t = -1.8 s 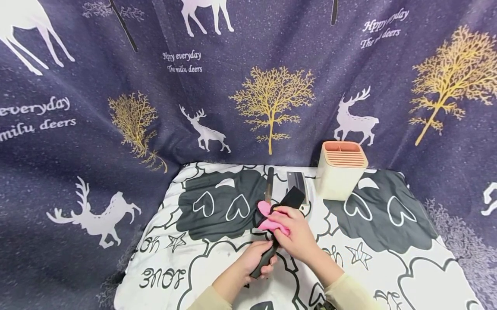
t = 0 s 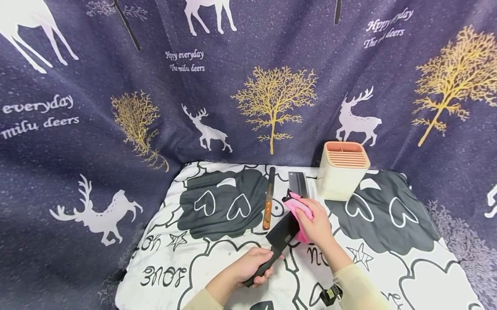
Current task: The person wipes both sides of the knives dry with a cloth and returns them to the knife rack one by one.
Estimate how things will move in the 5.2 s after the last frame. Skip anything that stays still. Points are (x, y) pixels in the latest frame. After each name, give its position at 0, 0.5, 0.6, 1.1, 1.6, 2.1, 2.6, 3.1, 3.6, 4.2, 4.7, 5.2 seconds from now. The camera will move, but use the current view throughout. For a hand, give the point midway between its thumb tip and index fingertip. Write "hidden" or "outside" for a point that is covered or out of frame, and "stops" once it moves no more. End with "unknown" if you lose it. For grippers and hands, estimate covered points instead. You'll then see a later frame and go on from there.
black cleaver: (277, 244) (276, 244) (276, 244) (272, 235) (276, 234) (278, 236) (278, 240) (277, 244) (273, 247) (270, 241) (272, 238) (276, 245)
pink cloth: (299, 215) (305, 217) (306, 217) (314, 213) (281, 217) (279, 215) (292, 212) (299, 216) (303, 218) (313, 220) (288, 222) (270, 225)
left hand: (278, 258) (274, 261) (274, 261) (271, 253) (278, 245) (279, 251) (281, 254) (278, 260) (272, 264) (268, 260) (274, 252) (275, 257)
right hand: (297, 206) (304, 202) (306, 201) (317, 196) (279, 210) (275, 211) (289, 203) (295, 205) (301, 204) (314, 206) (286, 210) (269, 224)

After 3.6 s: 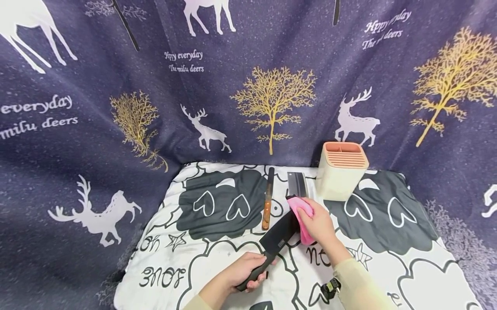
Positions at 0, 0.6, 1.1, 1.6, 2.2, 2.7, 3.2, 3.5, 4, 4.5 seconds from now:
black cleaver: (272, 247) (269, 242) (271, 238) (275, 245) (277, 246) (276, 249) (277, 252) (278, 250) (268, 229) (271, 229)
pink cloth: (302, 218) (312, 220) (287, 222) (269, 225) (288, 218) (297, 218) (307, 220) (309, 218) (310, 211) (275, 216)
left hand: (271, 264) (268, 260) (273, 252) (274, 257) (279, 262) (277, 267) (273, 270) (272, 269) (265, 245) (273, 232)
right hand: (300, 204) (313, 206) (285, 210) (268, 224) (287, 214) (295, 209) (308, 205) (313, 202) (312, 194) (276, 210)

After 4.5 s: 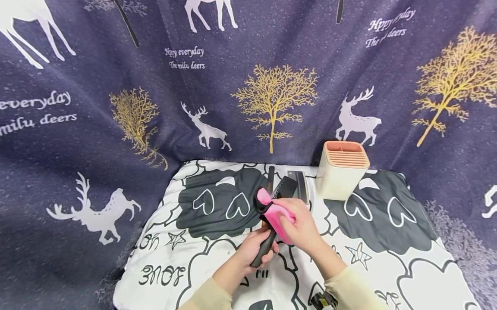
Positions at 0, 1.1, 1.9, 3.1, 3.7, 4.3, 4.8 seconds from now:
black cleaver: (272, 228) (272, 236) (272, 245) (267, 236) (278, 235) (280, 237) (277, 240)
pink cloth: (276, 215) (269, 223) (293, 214) (295, 228) (266, 234) (271, 235) (286, 221)
left hand: (273, 232) (271, 243) (268, 262) (265, 251) (276, 254) (273, 256) (276, 259)
right hand: (277, 209) (268, 219) (292, 208) (297, 215) (263, 233) (276, 224) (295, 212)

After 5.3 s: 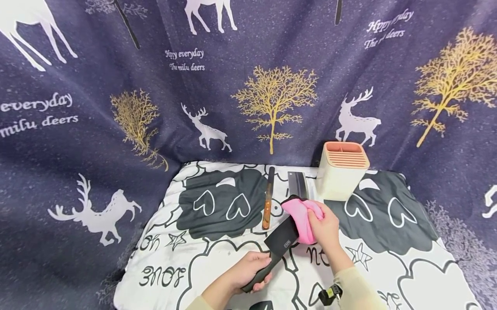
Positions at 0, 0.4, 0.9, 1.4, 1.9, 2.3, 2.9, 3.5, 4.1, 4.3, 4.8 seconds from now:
black cleaver: (276, 247) (273, 247) (271, 231) (277, 233) (277, 235) (277, 234) (277, 236) (275, 235) (278, 218) stops
pink cloth: (302, 218) (311, 215) (300, 213) (278, 217) (281, 214) (284, 212) (291, 203) (315, 212) (283, 218) (282, 219) (280, 229)
left hand: (271, 268) (267, 265) (270, 246) (277, 243) (275, 246) (273, 250) (275, 252) (272, 252) (275, 232) (276, 229) (273, 228)
right hand: (310, 207) (323, 205) (306, 202) (272, 222) (274, 221) (280, 216) (290, 208) (314, 199) (283, 224) (280, 228) (277, 239)

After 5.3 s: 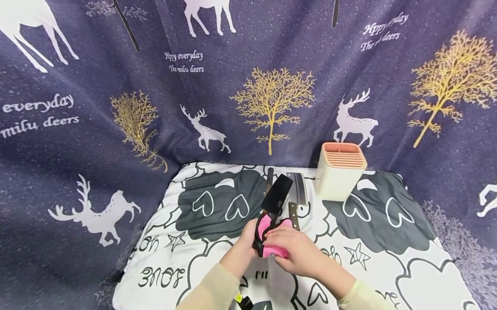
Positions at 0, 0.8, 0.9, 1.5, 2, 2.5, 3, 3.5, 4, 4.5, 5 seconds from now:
black cleaver: (272, 212) (268, 205) (272, 207) (273, 211) (273, 212) (275, 213) (270, 213) (266, 211) (270, 212) (271, 209) (265, 195)
pink cloth: (271, 239) (291, 224) (279, 219) (274, 227) (274, 232) (274, 241) (277, 252) (333, 228) (380, 240) (380, 245) (385, 247)
left hand: (270, 223) (269, 216) (273, 218) (270, 221) (272, 217) (274, 224) (271, 226) (269, 226) (272, 227) (269, 226) (259, 212)
right hand: (269, 252) (285, 224) (277, 224) (268, 236) (267, 245) (267, 258) (276, 264) (334, 233) (374, 229) (371, 236) (368, 231)

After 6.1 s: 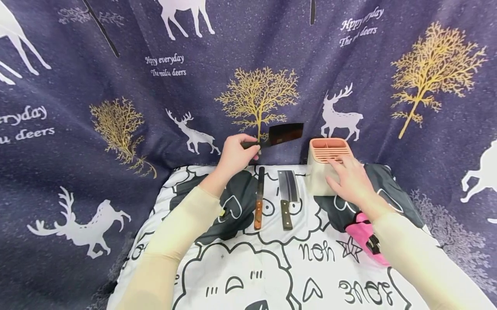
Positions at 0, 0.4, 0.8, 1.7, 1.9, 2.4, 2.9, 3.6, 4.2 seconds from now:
black cleaver: (274, 138) (285, 123) (301, 116) (326, 120) (329, 127) (326, 141) stops
left hand: (258, 143) (271, 111) (290, 88) (323, 91) (326, 99) (326, 116) (323, 124) (330, 129) (322, 140)

